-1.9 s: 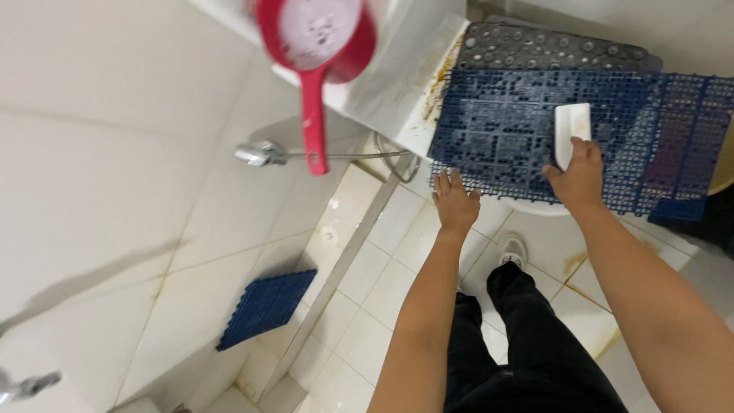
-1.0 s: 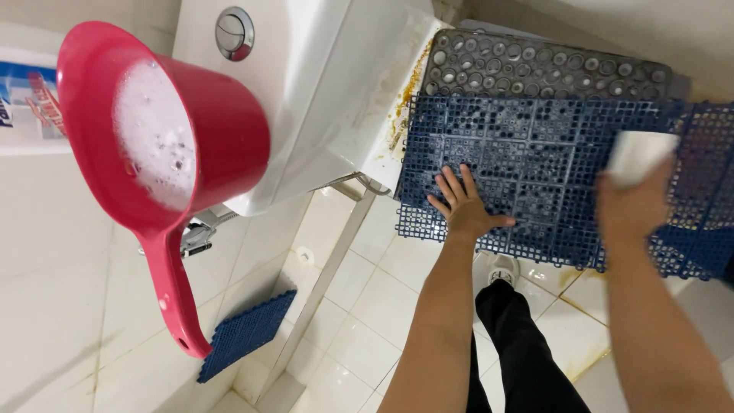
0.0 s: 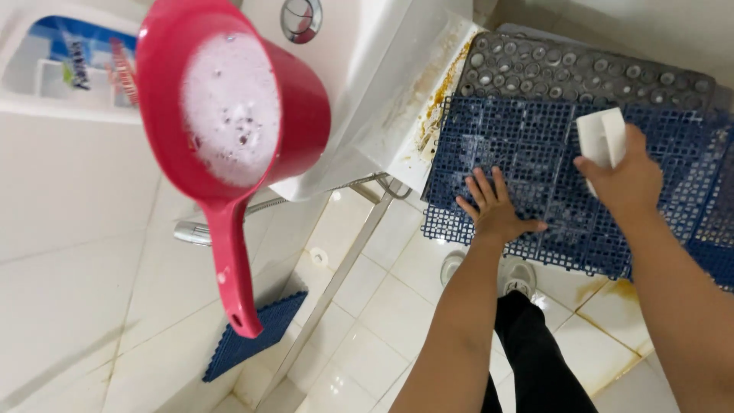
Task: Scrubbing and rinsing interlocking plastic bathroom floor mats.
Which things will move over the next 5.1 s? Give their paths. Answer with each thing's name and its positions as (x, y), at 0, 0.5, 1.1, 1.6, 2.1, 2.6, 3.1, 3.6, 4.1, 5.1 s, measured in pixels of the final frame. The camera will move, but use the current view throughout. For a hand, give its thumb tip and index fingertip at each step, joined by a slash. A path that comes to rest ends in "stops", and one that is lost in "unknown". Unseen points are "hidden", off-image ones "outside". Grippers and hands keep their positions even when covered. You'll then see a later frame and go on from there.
white scrub brush: (602, 142) (554, 194) (568, 227) (542, 150) (521, 119) (471, 174) (544, 163) (479, 117) (437, 151) (446, 125)
red plastic water dipper: (233, 109) (233, 109) (294, 167) (456, 204) (396, 141) (291, 109) (258, 115) stops
long blue interlocking plastic mat: (585, 187) (606, 217) (606, 217) (606, 217) (606, 217) (606, 217) (569, 198) (566, 193) (565, 187) (572, 191)
left hand: (546, 232)/(489, 171) (317, 233)/(343, 216) (314, 292)/(322, 272) (441, 318)/(428, 277) (390, 297)/(393, 260) (263, 248)/(304, 220) (477, 218)/(444, 197) (509, 231)/(470, 187) (507, 226)/(468, 183) (502, 228)/(465, 185)
right hand: (576, 161)/(627, 129) (546, 189)/(576, 164) (559, 222)/(596, 195) (542, 140)/(522, 135) (544, 107)/(522, 102) (474, 201)/(480, 150) (522, 187)/(570, 170) (475, 145)/(498, 108) (448, 173)/(444, 136) (450, 146)/(462, 108)

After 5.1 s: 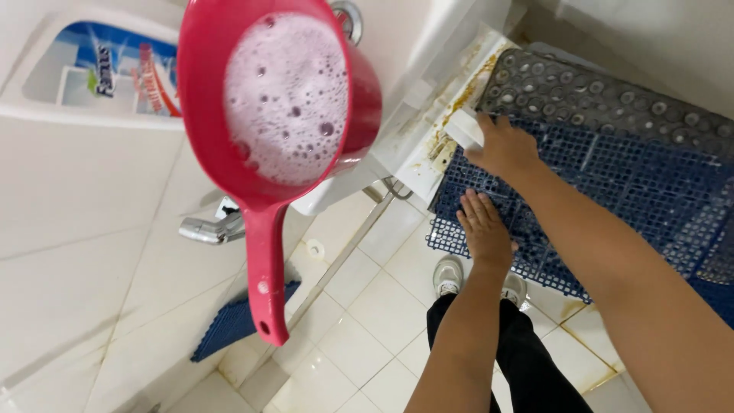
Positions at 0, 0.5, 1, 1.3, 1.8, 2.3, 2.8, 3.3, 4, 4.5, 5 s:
white scrub brush: (467, 131) (482, 137) (565, 183) (472, 176) (466, 181) (647, 251) (631, 249) (539, 209) (501, 192) (544, 224) (565, 237)
long blue interlocking plastic mat: (596, 212) (598, 215) (586, 209) (586, 212) (591, 207) (610, 219) (619, 213) (618, 202) (604, 199) (614, 209) (652, 197)
left hand: (516, 244)/(480, 195) (502, 223)/(479, 194) (516, 241)/(476, 195) (522, 248)/(480, 199) (500, 246)/(486, 211) (467, 234)/(431, 217) (455, 202)/(444, 187) (487, 242)/(492, 213) (489, 237)/(493, 211) (487, 216)/(494, 188) (539, 195)/(520, 171)
right hand: (469, 153)/(485, 114) (471, 164)/(501, 128) (547, 212)/(579, 170) (470, 203)/(473, 165) (469, 199)/(483, 165) (615, 267)/(673, 264) (591, 265)/(646, 257) (523, 233)/(562, 203) (492, 213)/(516, 179) (536, 248)/(561, 214) (554, 265)/(576, 229)

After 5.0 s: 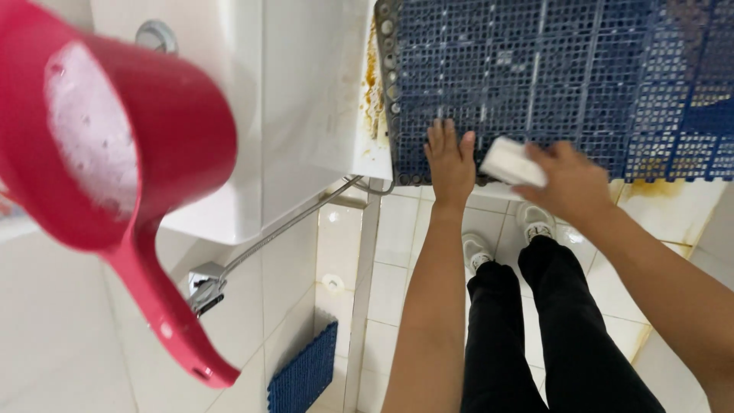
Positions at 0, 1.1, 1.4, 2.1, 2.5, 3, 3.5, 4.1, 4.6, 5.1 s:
white scrub brush: (513, 165) (489, 154) (482, 5) (581, 66) (583, 110) (588, 156) outside outside outside outside
long blue interlocking plastic mat: (570, 86) (577, 82) (575, 75) (597, 77) (597, 71) (591, 72) (568, 68) (573, 64) (583, 60) (593, 45)
left hand: (472, 135)/(449, 121) (438, 158)/(420, 128) (439, 158)/(425, 126) (444, 157)/(403, 131) (438, 153)/(396, 127) (438, 151)/(395, 128) (489, 155)/(460, 158) (460, 142)/(452, 152) (422, 128)/(377, 135) (414, 123)/(377, 122)
right hand: (514, 198)/(521, 152) (509, 180)/(493, 136) (480, 47)/outside (587, 99)/(602, 50) (595, 141)/(600, 89) (599, 187)/(602, 140) outside outside outside outside

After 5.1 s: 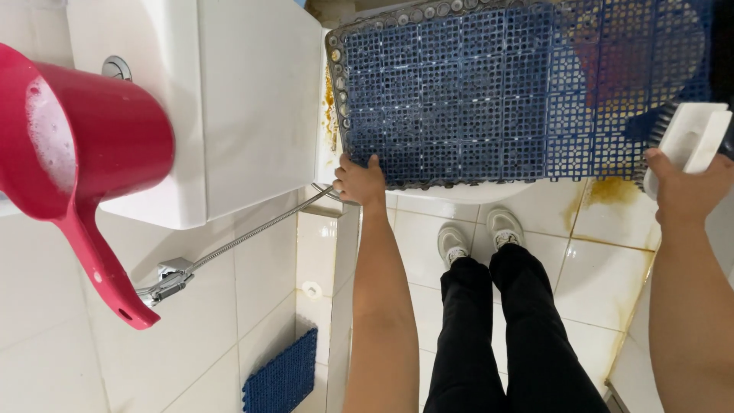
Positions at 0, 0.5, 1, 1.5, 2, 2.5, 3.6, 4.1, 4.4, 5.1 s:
white scrub brush: (687, 146) (691, 116) (512, 116) (492, 157) (321, 204) outside (169, 128) (397, 170) (417, 132) (389, 117)
red plastic water dipper: (78, 138) (78, 138) (78, 138) (78, 138) (78, 138) (87, 176) (35, 244) (41, 260) stops
long blue interlocking plastic mat: (522, 94) (491, 117) (430, 157) (424, 162) (367, 205) (367, 205) (367, 205) (396, 189) (405, 196) (398, 196)
left hand: (375, 159)/(344, 158) (353, 240)/(338, 235) (370, 295)/(359, 297) (367, 291)/(352, 292) (295, 266)/(273, 258) (107, 268)/(108, 254) (97, 275)/(32, 279) (391, 196)/(363, 185) (447, 222)/(377, 194) (443, 221)/(376, 197)
right hand: (654, 163)/(693, 144) (662, 148)/(681, 136) (509, 147)/(538, 112) (487, 186)/(513, 155) (321, 223)/(324, 188) outside (193, 176)/(184, 140) (398, 195)/(393, 149) (410, 163)/(431, 133) (399, 143)/(412, 110)

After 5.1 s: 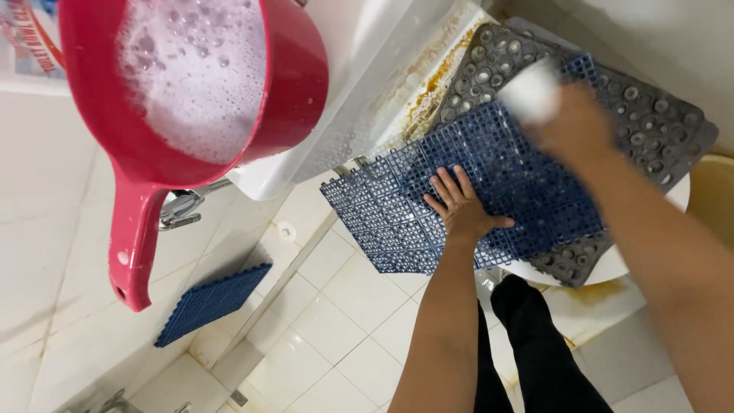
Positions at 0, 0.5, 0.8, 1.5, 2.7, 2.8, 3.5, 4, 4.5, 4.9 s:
white scrub brush: (531, 94) (613, 126) (585, 159) (566, 192) (597, 172) (489, 201) (624, 72) (595, 182) (666, 212) (639, 211)
long blue interlocking plastic mat: (476, 178) (493, 174) (500, 172) (525, 187) (518, 176) (526, 171) (508, 168) (522, 175) (511, 179) (498, 190)
left hand: (514, 226)/(455, 168) (517, 224)/(456, 166) (515, 229)/(460, 168) (492, 238)/(458, 184) (489, 230)/(456, 179) (481, 225)/(458, 180) (488, 228)/(460, 177) (489, 233)/(461, 181) (434, 248)/(446, 255) (434, 262)/(435, 256)
right hand: (525, 128)/(560, 100) (580, 153)/(624, 142) (562, 185)/(605, 154) (552, 218)/(590, 202) (571, 193)/(621, 179) (501, 218)/(532, 184) (609, 103)/(647, 76) (581, 208)/(624, 191) (639, 215)/(675, 206) (623, 221)/(664, 216)

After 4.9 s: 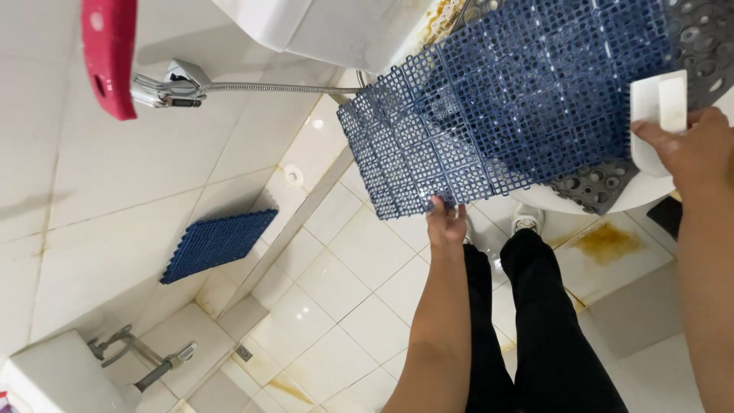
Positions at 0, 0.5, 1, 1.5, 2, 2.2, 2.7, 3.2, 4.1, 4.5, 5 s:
white scrub brush: (658, 119) outside outside (710, 88) (415, 173) (407, 169) (419, 149) (505, 130) (557, 18) (606, 7) (531, 47)
red plastic water dipper: (109, 52) (109, 52) (109, 52) (109, 52) (109, 52) (109, 52) (109, 52) (109, 52) outside outside (458, 47)
long blue interlocking plastic mat: (505, 112) (519, 112) (674, 35) (634, 51) (540, 49) (536, 51) (539, 68) (545, 55) (479, 109) stops
left hand: (435, 195)/(436, 192) (445, 205)/(440, 196) (541, 146)/(535, 137) (518, 155)/(499, 151) (514, 172)/(517, 160) (538, 190)/(521, 159) (519, 176)/(505, 152) (497, 142)/(516, 138) outside (230, 22)/(246, 81) (416, 137)/(386, 145)
right hand: (640, 131)/(687, 123) (733, 107)/outside unknown

